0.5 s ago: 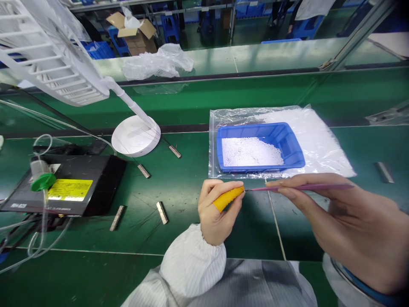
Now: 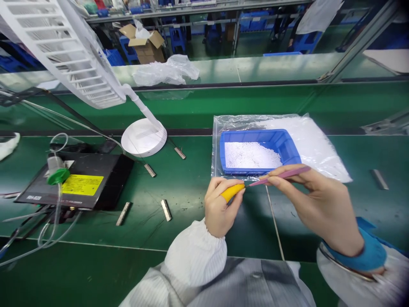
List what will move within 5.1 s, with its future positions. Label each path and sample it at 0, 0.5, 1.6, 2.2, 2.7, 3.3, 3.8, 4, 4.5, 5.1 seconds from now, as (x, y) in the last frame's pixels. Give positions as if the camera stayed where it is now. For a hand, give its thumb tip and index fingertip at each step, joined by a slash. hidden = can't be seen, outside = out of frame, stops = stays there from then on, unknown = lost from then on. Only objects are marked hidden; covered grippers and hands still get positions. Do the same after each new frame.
pink tweezers: (280, 176) (287, 174) (319, 204) (264, 200) (256, 215) stops
tiny component with thin wire: (246, 186) (248, 184) hidden hidden hidden hidden (212, 193) (203, 179) hidden hidden
left hand: (242, 190)/(245, 184) (244, 189)/(245, 185) (238, 190)/(233, 178) (237, 194)/(233, 188) (261, 223)/(247, 221) (226, 209)/(225, 208) (218, 205)/(216, 203) (210, 192)/(205, 188) (203, 190)/(196, 183) (200, 190)/(196, 182)
right hand: (270, 182)/(271, 178) (282, 179)/(282, 174) (296, 210)/(303, 193) (274, 210)/(259, 193) (263, 196)/(243, 193) (224, 199)/(224, 197) (213, 193)/(214, 190) (205, 180)/(206, 179) (186, 154)/(192, 153) (189, 152)/(191, 150)

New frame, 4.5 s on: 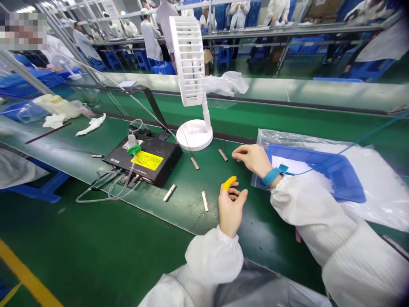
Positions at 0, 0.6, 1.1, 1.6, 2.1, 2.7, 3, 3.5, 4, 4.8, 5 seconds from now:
left hand: (246, 190)/(237, 183) (243, 189)/(237, 181) (236, 183)/(228, 177) (234, 184)/(225, 177) (234, 184)/(225, 177) (233, 185)/(225, 177) (233, 185)/(225, 177) (257, 210)/(246, 197) (261, 241)/(254, 218) (259, 229)/(243, 213) (276, 224)/(260, 205)
right hand: (233, 154)/(236, 155) (235, 153)/(236, 152) (228, 160)/(235, 159) (227, 159)/(233, 160) (225, 159)/(231, 159) (228, 158)/(233, 159) (229, 157)/(232, 157) (318, 222)/(310, 203) unknown

